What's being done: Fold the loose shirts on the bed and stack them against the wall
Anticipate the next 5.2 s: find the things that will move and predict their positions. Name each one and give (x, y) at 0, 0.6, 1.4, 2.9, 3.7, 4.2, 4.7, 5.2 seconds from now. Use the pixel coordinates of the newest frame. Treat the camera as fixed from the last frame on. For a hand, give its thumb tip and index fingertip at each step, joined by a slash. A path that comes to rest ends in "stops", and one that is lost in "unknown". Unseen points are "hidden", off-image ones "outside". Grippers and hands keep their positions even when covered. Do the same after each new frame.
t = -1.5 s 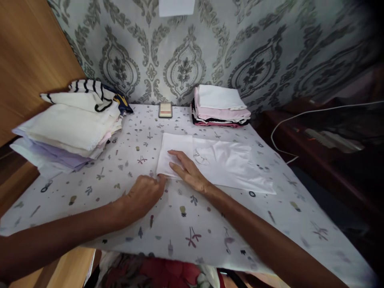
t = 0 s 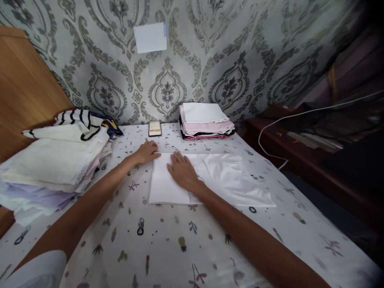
plain white shirt: (206, 178) (207, 178) (201, 178) (229, 174) (230, 177) (236, 181) stops
left hand: (159, 154)/(155, 156) (163, 184)/(160, 165) (157, 169)/(153, 165) (270, 177)/(253, 161) (216, 159)/(214, 152) (221, 205)/(212, 199) (217, 201)/(212, 200) (213, 210)/(211, 213)
right hand: (168, 164)/(169, 156) (169, 164)/(170, 156) (201, 152)/(196, 149) (272, 158)/(245, 154) (221, 183)/(221, 168) (213, 164)/(206, 157) (199, 164)/(195, 158) (200, 163)/(196, 156)

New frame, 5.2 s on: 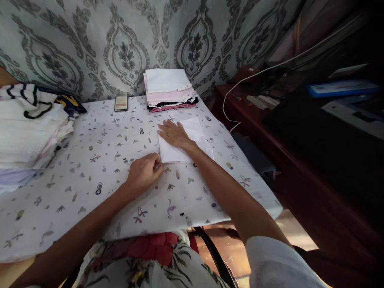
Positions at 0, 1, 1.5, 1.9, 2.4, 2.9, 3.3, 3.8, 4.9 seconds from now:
left hand: (159, 166)/(158, 168) (159, 165)/(160, 168) (156, 160)/(157, 162) (155, 166)/(160, 172) (159, 146)/(158, 145) (162, 143)/(159, 134) (165, 141)/(159, 135) (163, 144)/(158, 135) (168, 160)/(158, 144)

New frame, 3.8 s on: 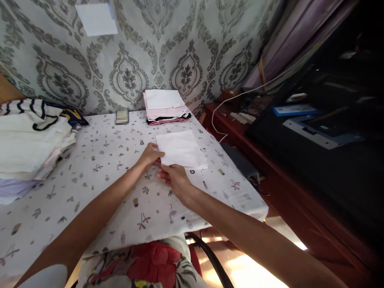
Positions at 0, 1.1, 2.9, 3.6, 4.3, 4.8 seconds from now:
plain white shirt: (181, 150) (182, 150) (183, 150) (169, 91) (166, 98) (164, 101)
left hand: (163, 154)/(158, 146) (168, 167)/(158, 153) (172, 142)/(169, 143) (151, 83)/(146, 82) (151, 99)/(147, 88) (165, 99)/(163, 93)
right hand: (159, 164)/(164, 166) (190, 163)/(186, 162) (187, 139)/(185, 133) (186, 90)/(187, 96) (182, 100)/(181, 98) (165, 95)/(167, 89)

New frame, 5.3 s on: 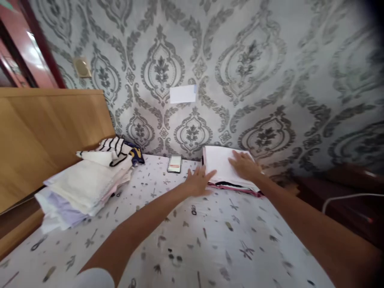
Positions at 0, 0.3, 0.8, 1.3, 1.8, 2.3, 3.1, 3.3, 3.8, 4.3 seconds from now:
white sleeveless top with black stripes: (109, 151) (109, 151) (111, 137) (136, 285) outside outside outside outside (177, 252) (181, 237)
left hand: (215, 192)/(216, 170) (139, 167)/(144, 159) (104, 136)/(104, 137) (137, 186)/(133, 191) outside/(134, 262) (113, 222)/(113, 214) unknown
right hand: (231, 157)/(233, 151) (219, 173)/(216, 167) (172, 213)/(168, 207) (160, 234)/(163, 237) (214, 251)/(214, 254) outside outside unknown

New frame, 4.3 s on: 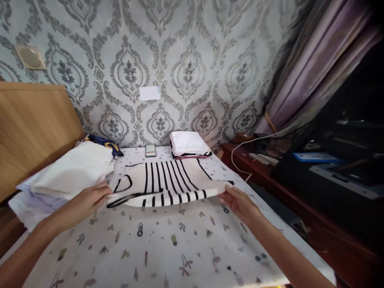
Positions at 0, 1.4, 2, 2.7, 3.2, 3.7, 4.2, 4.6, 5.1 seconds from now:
white sleeveless top with black stripes: (169, 182) (170, 202) (173, 204) (174, 206) (174, 205) (175, 206) (175, 210) (175, 207) (179, 208)
left hand: (110, 194)/(111, 200) (123, 223)/(126, 224) (159, 168)/(159, 166) (160, 171)/(162, 168) (155, 165)/(157, 160) (134, 171)/(133, 167) (163, 158)/(164, 157) (161, 156)/(162, 156) (163, 175)/(165, 176)
right hand: (220, 186)/(224, 187) (227, 230)/(231, 231) (171, 170)/(163, 164) (193, 166)/(188, 165) (198, 158)/(196, 154) (200, 169)/(198, 167) (198, 162)/(199, 161) (199, 162)/(200, 158) (206, 171)/(204, 164)

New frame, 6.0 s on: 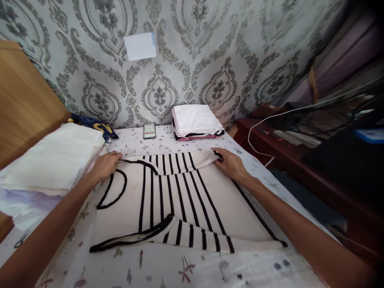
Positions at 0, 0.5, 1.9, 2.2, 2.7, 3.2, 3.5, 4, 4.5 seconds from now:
white sleeveless top with black stripes: (177, 198) (173, 198) (177, 200) (177, 199) (173, 199) (176, 193) (172, 185) (174, 183) (170, 187)
left hand: (116, 161)/(120, 160) (111, 163)/(117, 163) (135, 166)/(131, 156) (133, 165)/(129, 155) (172, 216)/(170, 210) (169, 194)/(163, 190) (169, 182)/(165, 178) (164, 188)/(162, 180) (109, 235)/(117, 212)
right hand: (217, 160)/(211, 152) (226, 166)/(220, 164) (188, 163)/(187, 154) (199, 165)/(199, 156) (246, 247)/(243, 235) (249, 197)/(252, 194) (230, 179)/(230, 169) (233, 177)/(230, 167) (229, 178)/(228, 171)

